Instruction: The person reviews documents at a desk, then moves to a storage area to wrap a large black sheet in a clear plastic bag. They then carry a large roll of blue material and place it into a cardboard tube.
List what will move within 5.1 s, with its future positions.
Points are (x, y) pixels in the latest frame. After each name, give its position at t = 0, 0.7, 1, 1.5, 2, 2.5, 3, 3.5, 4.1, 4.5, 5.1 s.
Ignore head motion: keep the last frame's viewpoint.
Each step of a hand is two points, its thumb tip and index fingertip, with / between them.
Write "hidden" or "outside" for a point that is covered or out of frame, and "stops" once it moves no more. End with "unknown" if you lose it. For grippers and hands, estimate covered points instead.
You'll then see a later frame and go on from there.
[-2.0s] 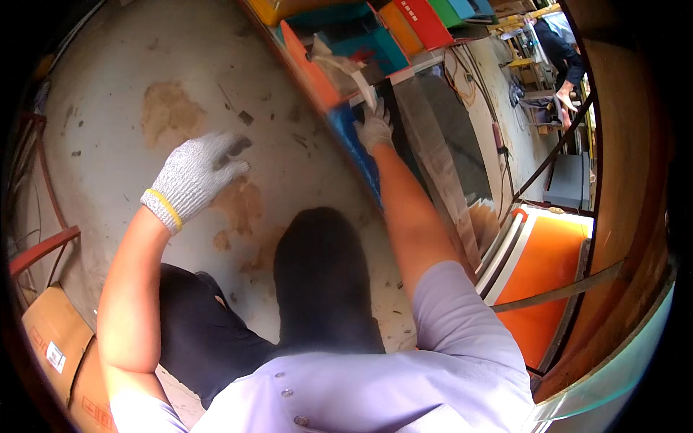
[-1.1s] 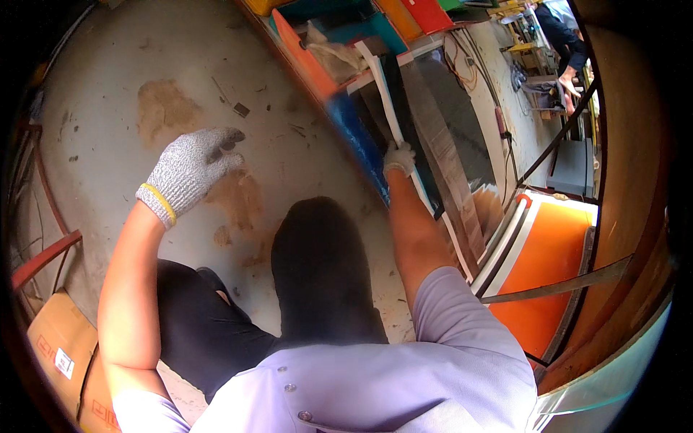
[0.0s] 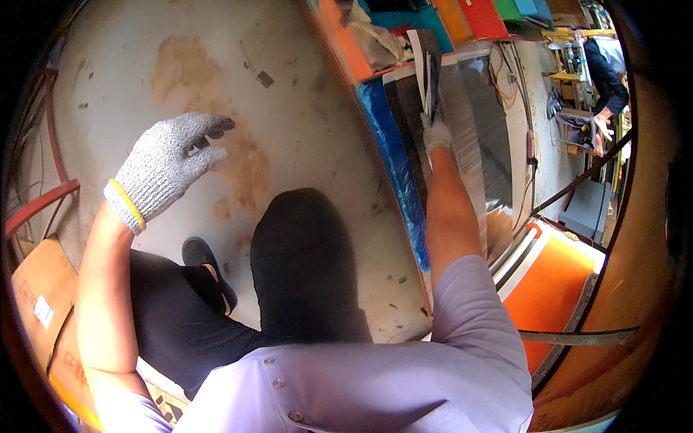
long dark strip with white edge: (433, 108) (447, 164) (447, 164) (449, 142) (458, 165) (457, 158) (465, 175) (465, 175) (465, 175) (465, 175) hidden
short glossy black strip with white edge: (432, 92) (400, 147) (417, 144) (442, 152) (430, 150) (426, 147) (428, 159) (434, 165) (439, 174) (439, 174) hidden
left hand: (219, 152)/(221, 127) (257, 135)/(258, 108) (257, 130)/(260, 104) (255, 129)/(257, 107) (256, 133)/(259, 110) (255, 137)/(258, 114) (260, 145)/(262, 119) (259, 131)/(263, 105) (259, 194)/(248, 163) (121, 259)/(108, 259) unknown
right hand: (420, 114)/(440, 111) (407, 162)/(416, 149) (423, 158)/(434, 147) (449, 165)/(461, 157) (418, 153)/(436, 150) (427, 142)/(444, 148) (420, 173)/(440, 170) (401, 167)/(423, 159) (296, 144)/(314, 145) (294, 290)/(295, 282) unknown

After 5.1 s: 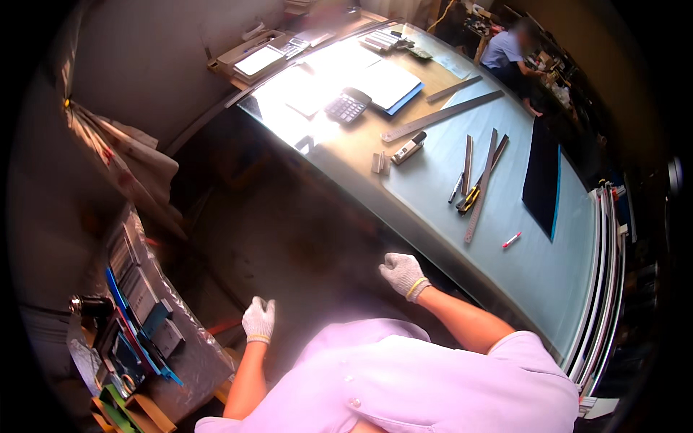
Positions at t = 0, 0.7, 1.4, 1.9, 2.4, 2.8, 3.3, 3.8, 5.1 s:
blue folder with worn handwritten pages: (366, 78) (366, 78) (366, 78) (353, 62) (366, 54) (386, 55) (398, 59) (398, 61) (440, 124)
left hand: (272, 302)/(263, 307) (274, 128)/(268, 119) (299, 85)/(302, 72) stops
right hand: (380, 265)/(390, 267) (368, 117)/(375, 126) (328, 78)/(333, 85) (309, 80)/(327, 65) (358, 54)/(363, 57) (381, 58)/(384, 62) (392, 64)/(398, 69) (395, 66)/(400, 72) (425, 139)/(431, 133)

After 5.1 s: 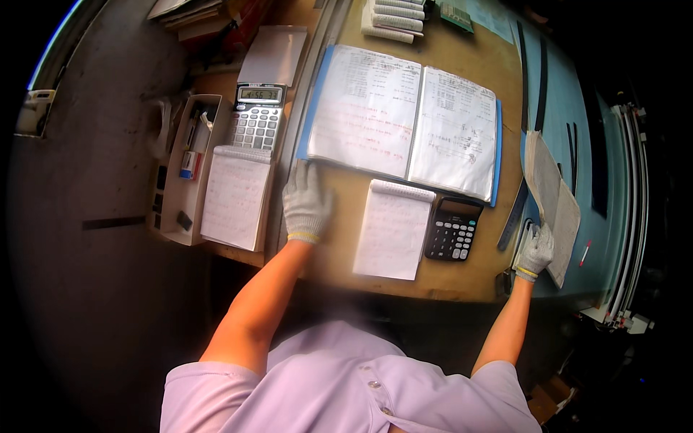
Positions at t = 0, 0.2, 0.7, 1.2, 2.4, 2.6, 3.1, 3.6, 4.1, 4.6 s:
right hand: (538, 229)/(544, 222) (537, 228)/(547, 223) (343, 166)/(352, 155) (347, 146)/(351, 140) (410, 162)/(435, 144) (442, 165)/(483, 166) (439, 162)/(439, 141) (332, 171)/(326, 159) (332, 165)/(330, 158) (334, 164)/(329, 158)

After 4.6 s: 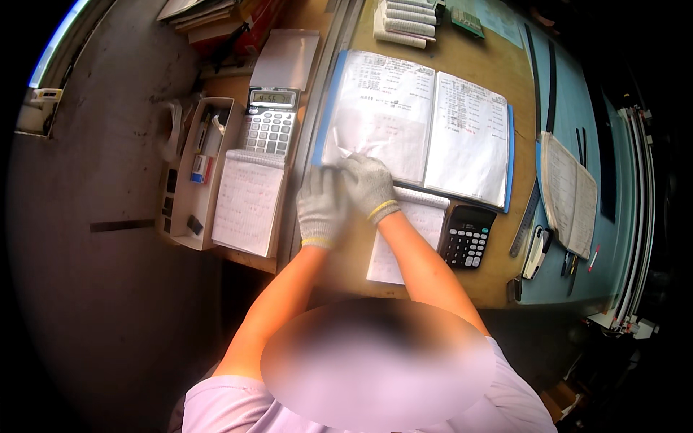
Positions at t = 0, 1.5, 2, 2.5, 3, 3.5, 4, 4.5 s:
right hand: (347, 170)/(343, 164) (347, 168)/(343, 164) (348, 168)/(344, 164) (348, 168)/(343, 164) (347, 169)/(343, 163) (370, 161)/(366, 146) (529, 211)/(555, 203) (586, 218)/(591, 219)

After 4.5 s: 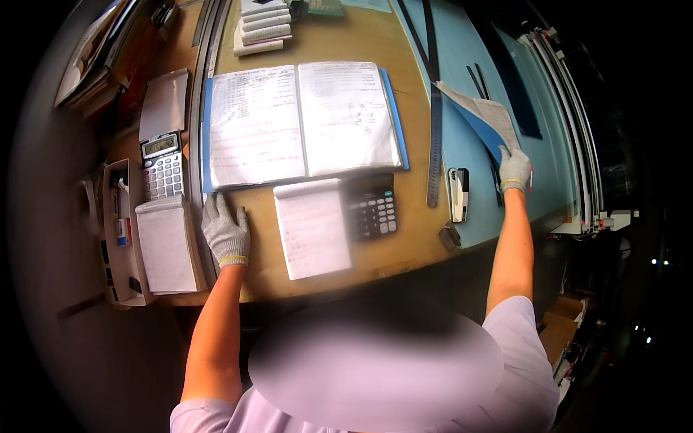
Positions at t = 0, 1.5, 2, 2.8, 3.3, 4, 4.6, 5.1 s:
blue folder with worn handwritten pages: (485, 121) (303, 120) stops
yellow and silver utility knives: (503, 190) (503, 190) (503, 190) (503, 190) (503, 190) (494, 170) (476, 178) (408, 174)
bunch of steel rulers: (479, 82) (479, 82) (479, 82) (479, 82) (479, 82) (479, 82) (479, 82) (468, 134)
left hand: (238, 209)/(217, 195) (240, 209)/(220, 193) (236, 203)/(215, 192) (331, 232)/(326, 225) (491, 261)/(481, 258) (497, 180)/(493, 162) (472, 196)/(465, 182) (415, 189)/(396, 179)
right hand: (499, 144)/(506, 143) (216, 178)/(214, 170) (289, 243)/(292, 229) (427, 334)/(428, 333) (451, 355)/(453, 354) (482, 334)/(483, 336) (528, 209)/(531, 206) (463, 155)/(471, 131)

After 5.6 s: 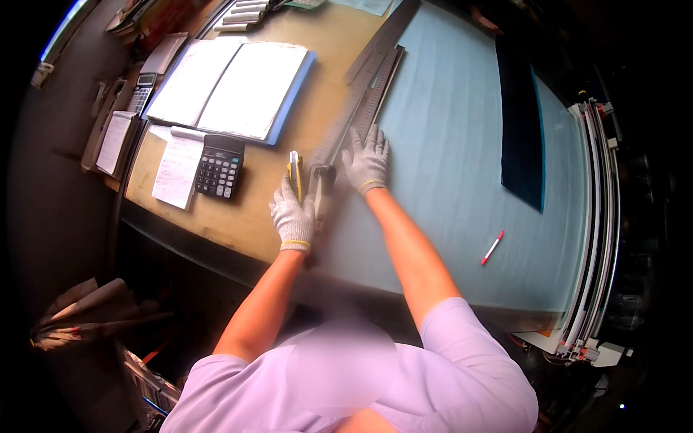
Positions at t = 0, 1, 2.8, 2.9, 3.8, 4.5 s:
black sheet with blue edge: (522, 124) (528, 136) (480, 400) (482, 406) (547, 422) (575, 384)
left hand: (308, 198)/(285, 176) (298, 226)/(279, 203) (478, 337)/(480, 330) (483, 344)/(486, 339) (560, 389)/(561, 387) (564, 336)/(561, 335)
right hand: (346, 151)/(356, 127) (477, 179)/(499, 175) outside outside outside (560, 398)/(560, 396)

